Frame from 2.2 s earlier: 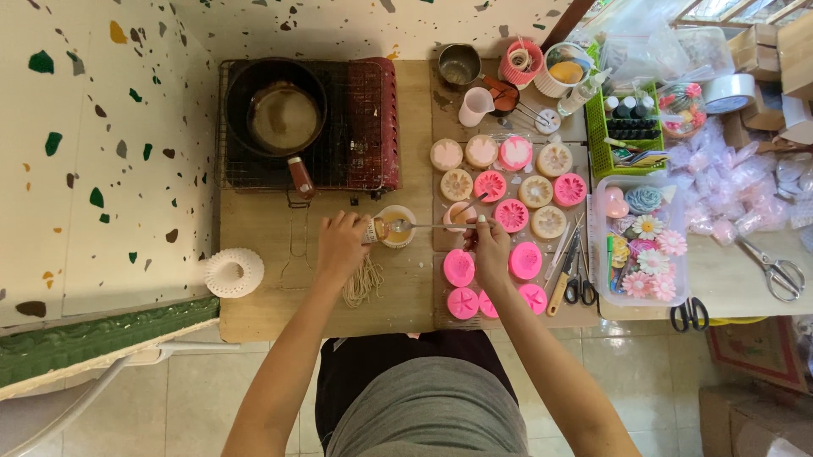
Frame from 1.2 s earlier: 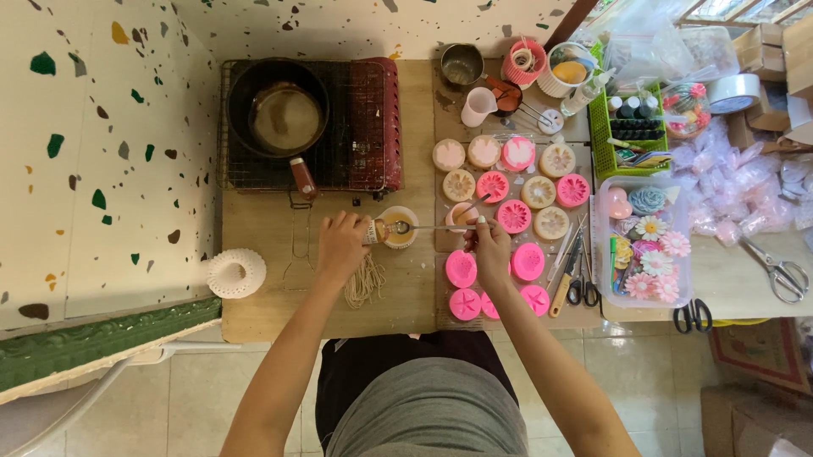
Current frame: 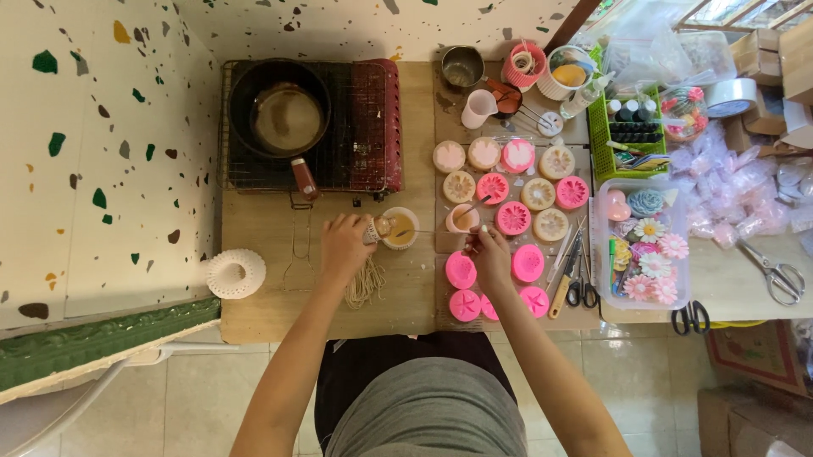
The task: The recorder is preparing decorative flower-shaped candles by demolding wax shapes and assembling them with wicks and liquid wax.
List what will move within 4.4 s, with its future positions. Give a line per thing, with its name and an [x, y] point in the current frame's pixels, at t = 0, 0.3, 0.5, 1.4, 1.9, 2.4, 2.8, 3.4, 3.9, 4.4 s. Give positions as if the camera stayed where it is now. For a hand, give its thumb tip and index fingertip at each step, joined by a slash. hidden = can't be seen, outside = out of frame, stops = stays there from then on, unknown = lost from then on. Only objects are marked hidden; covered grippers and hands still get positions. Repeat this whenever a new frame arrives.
small glass bottle of amber liquid: [375, 231] [378, 230] [378, 230] [376, 230] [376, 231] [368, 228] [369, 229] [350, 236] [349, 259] [343, 267]
long metal spoon: [434, 232] [438, 225] [438, 225] [437, 225] [437, 226] [437, 225] [405, 232] [392, 224] hidden hidden
left hand: [376, 250]/[369, 217] [377, 249]/[374, 217] [376, 249]/[373, 217] [373, 248]/[370, 217] [373, 249]/[370, 219] [377, 243]/[364, 214] [377, 239]/[370, 217] [364, 248]/[344, 221] [365, 270]/[343, 255] [361, 274]/[337, 262]
right hand: [484, 228]/[475, 230] [486, 217]/[472, 222] [488, 217]/[474, 222] [487, 214]/[473, 219] [486, 215]/[473, 220] [484, 219]/[470, 223] [416, 249]/[410, 234] [398, 230]/[393, 225] [393, 229]/[393, 228] [390, 227]/[391, 227]

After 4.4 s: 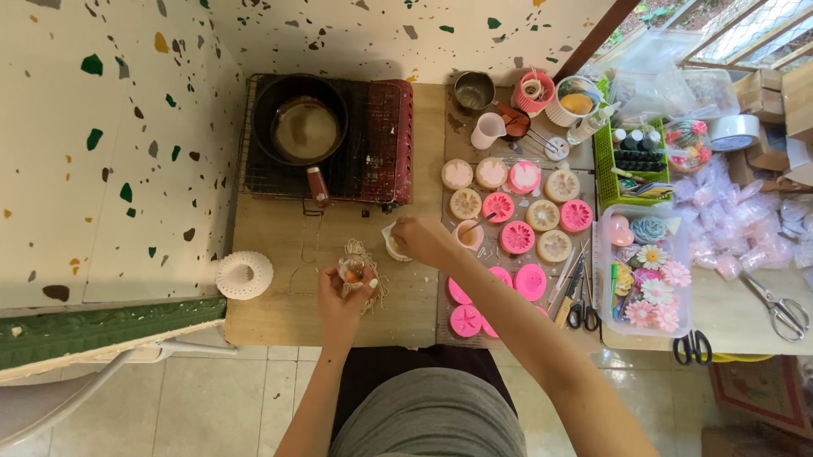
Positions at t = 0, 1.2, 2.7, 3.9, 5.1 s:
small glass bottle of amber liquid: [353, 273] [360, 274] [360, 286] [367, 282] [366, 283]
left hand: [370, 281]/[348, 268] [379, 287]/[360, 263] [378, 296]/[358, 272] [385, 296]/[368, 271] [383, 297]/[367, 271]
right hand: [400, 238]/[401, 238] [397, 236]/[398, 234] [482, 221]/[487, 217] [471, 234]/[468, 232] [471, 235]/[468, 231]

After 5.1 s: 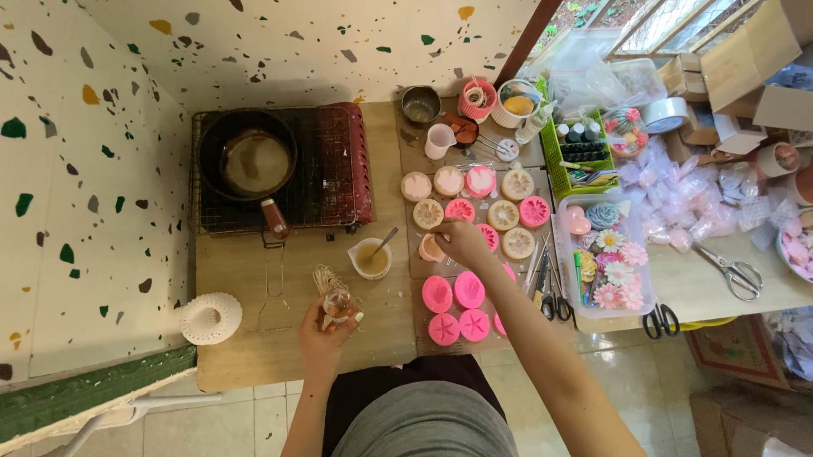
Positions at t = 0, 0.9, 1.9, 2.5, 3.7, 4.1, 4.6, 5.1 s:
small glass bottle of amber liquid: [338, 306] [339, 304] [318, 349] [329, 342] [359, 329] [357, 333] [343, 336] [332, 339]
black saucepan with brown handle: [249, 156] [249, 156] [236, 153] [323, 90] [499, 232] [474, 230] [423, 214] [406, 212]
left hand: [357, 317]/[337, 294] [359, 317]/[338, 293] [337, 353]/[318, 331] [346, 349]/[332, 325] [376, 342]/[360, 314] [374, 344]/[358, 320] [360, 344]/[342, 322] [350, 346]/[333, 326]
right hand: [438, 241]/[434, 237] [450, 230]/[447, 208] [260, 214]/[275, 224] [363, 184]/[370, 199] [494, 301]/[496, 310] [477, 304]/[480, 312] [444, 290]/[453, 298] [434, 280]/[445, 280]

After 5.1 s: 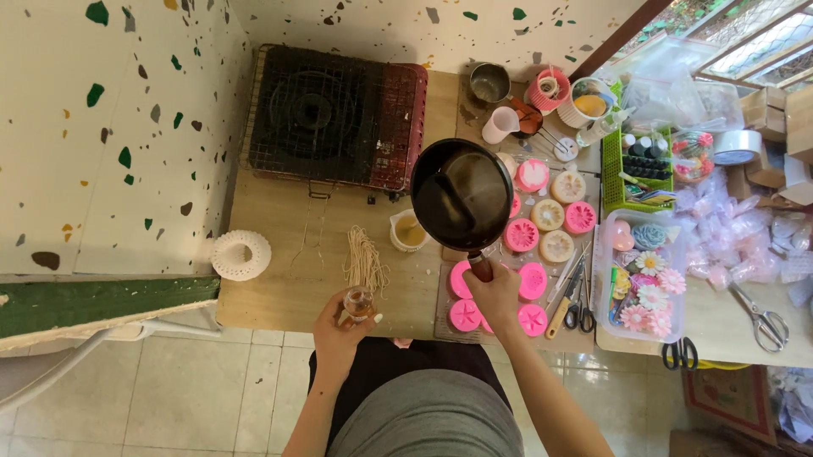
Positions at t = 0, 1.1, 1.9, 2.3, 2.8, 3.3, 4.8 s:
small glass bottle of amber liquid: [357, 306] [352, 303] [328, 354] [341, 325] [413, 286] [475, 294] [454, 251]
black saucepan with brown handle: [461, 196] [469, 191] [314, 100] [312, 90] stops
small metal measuring spoon: hidden hidden hidden hidden hidden [558, 176] [488, 232]
left hand: [374, 316]/[360, 292] [367, 315]/[353, 289] [345, 340]/[331, 313] [352, 336]/[344, 306] [426, 306]/[419, 271] [491, 312]/[478, 275] [462, 266]/[451, 244]
right hand: [469, 271]/[479, 272] [474, 274]/[478, 281] [308, 164]/[315, 176] [348, 213]/[346, 198] [566, 306]/[565, 310] [571, 183]/[576, 179] [526, 220]/[515, 222]

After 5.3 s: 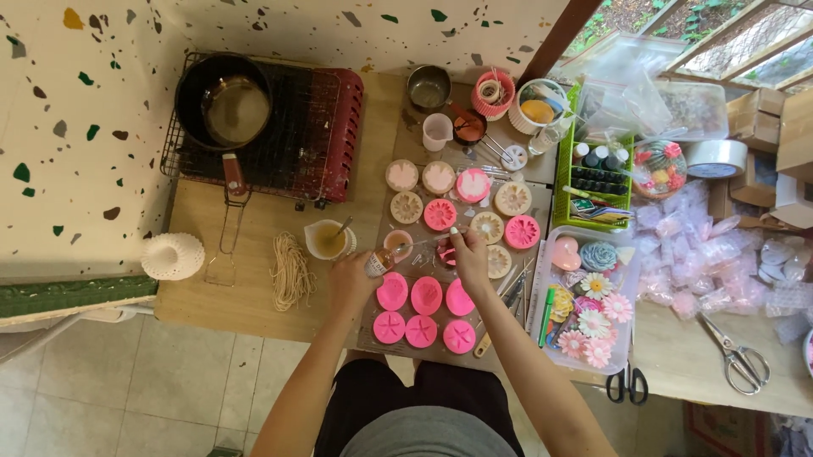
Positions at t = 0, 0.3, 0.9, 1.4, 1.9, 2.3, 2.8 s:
small glass bottle of amber liquid: [379, 263] [379, 264] [379, 260] [377, 260] [382, 268] [424, 311] [456, 303]
small metal measuring spoon: [426, 241] [425, 242] [425, 240] [426, 246] [434, 254] [512, 181] [502, 172]
left hand: [382, 278]/[373, 253] [381, 279]/[373, 252] [382, 277]/[373, 253] [387, 271]/[376, 248] [395, 281]/[377, 255] [435, 320]/[419, 290] [470, 316]/[449, 281]
right hand: [455, 229]/[448, 233] [454, 230]/[447, 235] [455, 228]/[448, 235] [455, 233]/[446, 234] [444, 253]/[443, 230] [525, 185]/[534, 179] [515, 190]/[522, 179]

